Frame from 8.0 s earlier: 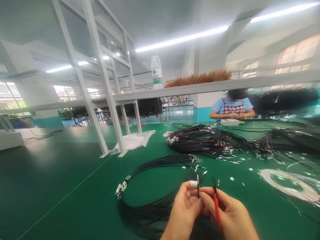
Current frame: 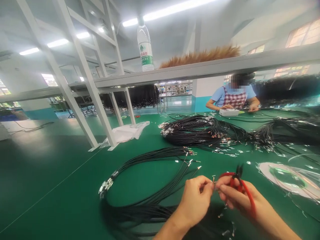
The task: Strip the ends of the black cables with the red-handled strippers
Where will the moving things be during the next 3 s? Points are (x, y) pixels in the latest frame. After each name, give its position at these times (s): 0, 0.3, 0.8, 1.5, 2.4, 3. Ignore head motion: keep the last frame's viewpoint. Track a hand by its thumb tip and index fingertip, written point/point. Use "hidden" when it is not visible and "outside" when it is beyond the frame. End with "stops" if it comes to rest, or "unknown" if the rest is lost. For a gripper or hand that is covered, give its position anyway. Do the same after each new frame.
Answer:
red-handled wire strippers: (241, 185) (243, 182) (238, 188) (224, 197) (222, 199) (224, 200)
black cable: (210, 184) (208, 182) (209, 185) (200, 176) (202, 178) (207, 180)
left hand: (213, 183)/(216, 193) (212, 183)/(215, 194) (212, 181)/(208, 195) (206, 175)/(205, 182) (205, 177)/(208, 187) (209, 181)/(210, 195)
right hand: (221, 184)/(219, 189) (223, 178)/(220, 180) (216, 185)/(217, 187) (207, 191)/(215, 209) (206, 197)/(221, 211) (208, 198)/(222, 213)

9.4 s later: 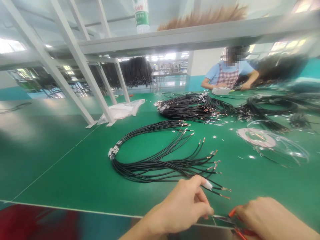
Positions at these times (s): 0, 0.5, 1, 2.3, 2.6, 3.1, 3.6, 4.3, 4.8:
red-handled wire strippers: hidden (237, 219) hidden (225, 138) (225, 137) (222, 139) (221, 139) (214, 143) (210, 148)
black cable: hidden hidden (185, 152) (202, 140) (201, 139) (202, 140) (202, 141) (195, 135) (197, 136)
left hand: (212, 214)/(213, 194) (211, 213)/(215, 198) (188, 155)/(191, 153) (202, 141)/(203, 149) (202, 140)/(203, 145) (202, 140)/(200, 149) (204, 137)/(201, 149) (198, 134)/(197, 141) (200, 134)/(200, 139)

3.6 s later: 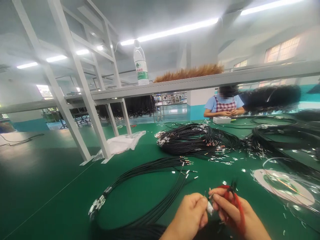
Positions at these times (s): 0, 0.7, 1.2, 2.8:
red-handled wire strippers: (235, 201) (226, 204) (222, 212) (224, 214)
black cable: (209, 199) (199, 188) (201, 189) (201, 190)
left hand: (210, 194)/(209, 213) (202, 189)/(203, 199) (204, 190)/(207, 196) (203, 191)/(202, 206)
right hand: (213, 192)/(211, 196) (208, 196)/(215, 216) (203, 206)/(213, 227) (209, 208)/(228, 221)

